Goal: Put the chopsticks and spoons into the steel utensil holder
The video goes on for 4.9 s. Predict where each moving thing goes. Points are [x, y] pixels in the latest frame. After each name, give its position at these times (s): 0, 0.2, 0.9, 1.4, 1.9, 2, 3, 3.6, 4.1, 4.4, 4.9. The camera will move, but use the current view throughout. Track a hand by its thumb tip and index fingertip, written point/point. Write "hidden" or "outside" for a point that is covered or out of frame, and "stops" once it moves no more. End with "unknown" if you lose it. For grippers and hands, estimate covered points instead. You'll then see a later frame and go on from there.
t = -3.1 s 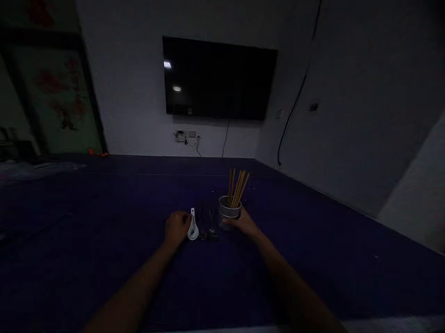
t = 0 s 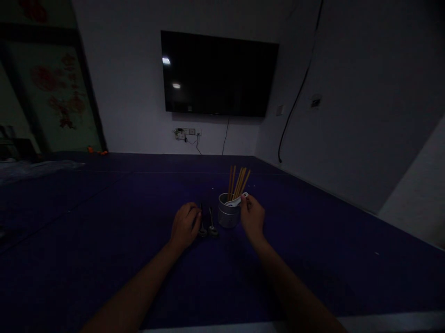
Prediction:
metal spoon: [203, 226] [203, 226] [203, 226] [203, 226] [203, 226] [203, 226] [203, 226] [203, 226] [202, 217] stops
left hand: [200, 215]/[202, 214] [199, 215]/[203, 214] [202, 216]/[204, 216] [202, 216]/[204, 218] [203, 217]/[203, 220] [202, 217]/[203, 220] [205, 223]/[204, 227] [202, 222]/[200, 226] [200, 219]/[198, 225] [200, 219]/[198, 225] [201, 213]/[198, 226]
right hand: [243, 196]/[239, 201] [241, 196]/[237, 203] [240, 200]/[237, 201] [239, 199]/[237, 204] [237, 198]/[236, 208] [236, 199]/[236, 207] [237, 198]/[238, 197] [203, 232]/[203, 231] [204, 239]/[205, 239] [204, 236]/[205, 239] [205, 234]/[204, 236]

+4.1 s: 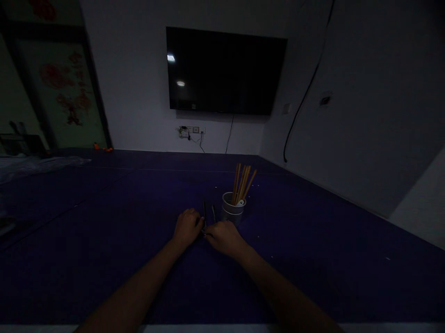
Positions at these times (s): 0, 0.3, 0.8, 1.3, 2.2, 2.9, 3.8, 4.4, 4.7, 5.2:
metal spoon: [205, 216] [206, 216] [205, 214] [200, 202] [247, 219] [253, 197] [246, 199] stops
left hand: [203, 218]/[200, 223] [203, 217]/[200, 224] [204, 211]/[200, 224] [204, 208]/[203, 214] [203, 212]/[204, 202] [202, 213]/[204, 206] [203, 215]/[207, 211] [205, 216]/[208, 215] [205, 216]/[208, 217] [201, 214]/[204, 217]
right hand: [206, 237]/[207, 238] [207, 235]/[208, 238] [207, 232]/[207, 234] [205, 228]/[205, 231] [238, 212]/[230, 209] [255, 193]/[250, 197] [245, 196]/[243, 197] [245, 196]/[242, 198] [259, 195]/[264, 188] [209, 239]/[214, 234]

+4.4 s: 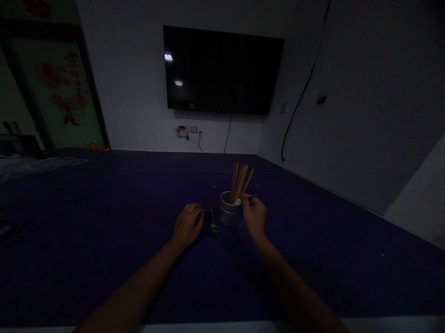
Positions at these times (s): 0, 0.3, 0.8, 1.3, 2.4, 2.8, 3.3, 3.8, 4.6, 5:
metal spoon: [213, 222] [213, 222] [213, 222] [212, 216] [201, 198] [213, 208] [240, 198] [240, 193] stops
right hand: [243, 195]/[240, 197] [257, 194]/[262, 187] [207, 238]/[213, 233] [214, 235]/[217, 234] [208, 219]/[208, 211] [221, 208]/[217, 203] [254, 199]/[248, 196] [240, 195]/[235, 201] [241, 195]/[238, 203] [243, 193]/[240, 199]

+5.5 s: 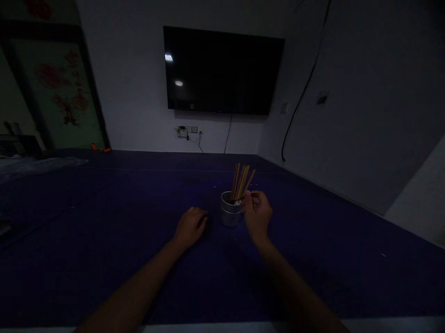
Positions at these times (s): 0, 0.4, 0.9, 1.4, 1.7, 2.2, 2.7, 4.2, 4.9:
steel utensil holder with chopsticks: [231, 209] [231, 209] [231, 209] [231, 209] [232, 209] [246, 199] [278, 198] [277, 203] [277, 203]
left hand: [206, 218]/[209, 215] [207, 219]/[210, 216] [208, 220]/[211, 217] [207, 221]/[210, 218] [207, 220]/[211, 218] [208, 221]/[212, 217] [207, 221]/[210, 218] [204, 220]/[208, 206] [206, 224]/[211, 224]
right hand: [247, 192]/[247, 196] [246, 194]/[242, 193] [240, 197]/[239, 192] [251, 206]/[249, 196] [234, 225]/[232, 203] [237, 206]/[247, 195] [264, 201]/[283, 198] [215, 224]/[202, 219] [215, 227]/[204, 225]

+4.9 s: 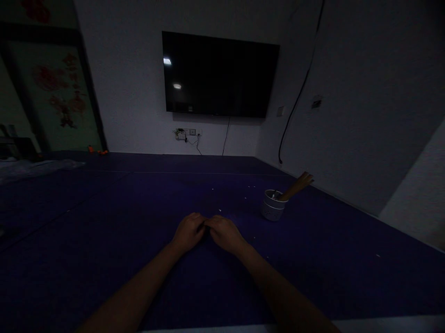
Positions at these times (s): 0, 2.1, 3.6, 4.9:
steel utensil holder with chopsticks: [273, 205] [266, 199] [166, 200] [154, 201]
left hand: [203, 226]/[209, 226] [206, 222]/[209, 220] [176, 199]/[159, 192] [164, 198]/[146, 194]
right hand: [212, 229]/[202, 227] [252, 201]/[271, 193] [209, 225]/[207, 206] [210, 225]/[205, 209]

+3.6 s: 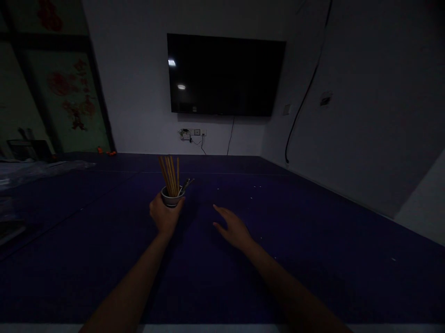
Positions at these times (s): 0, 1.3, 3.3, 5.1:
steel utensil holder with chopsticks: [172, 199] [161, 200] stops
left hand: [183, 198]/[165, 191] [171, 197]/[154, 193] unknown
right hand: [215, 224]/[212, 206] [216, 224]/[211, 208] [215, 177]/[212, 179] [229, 173]/[226, 173]

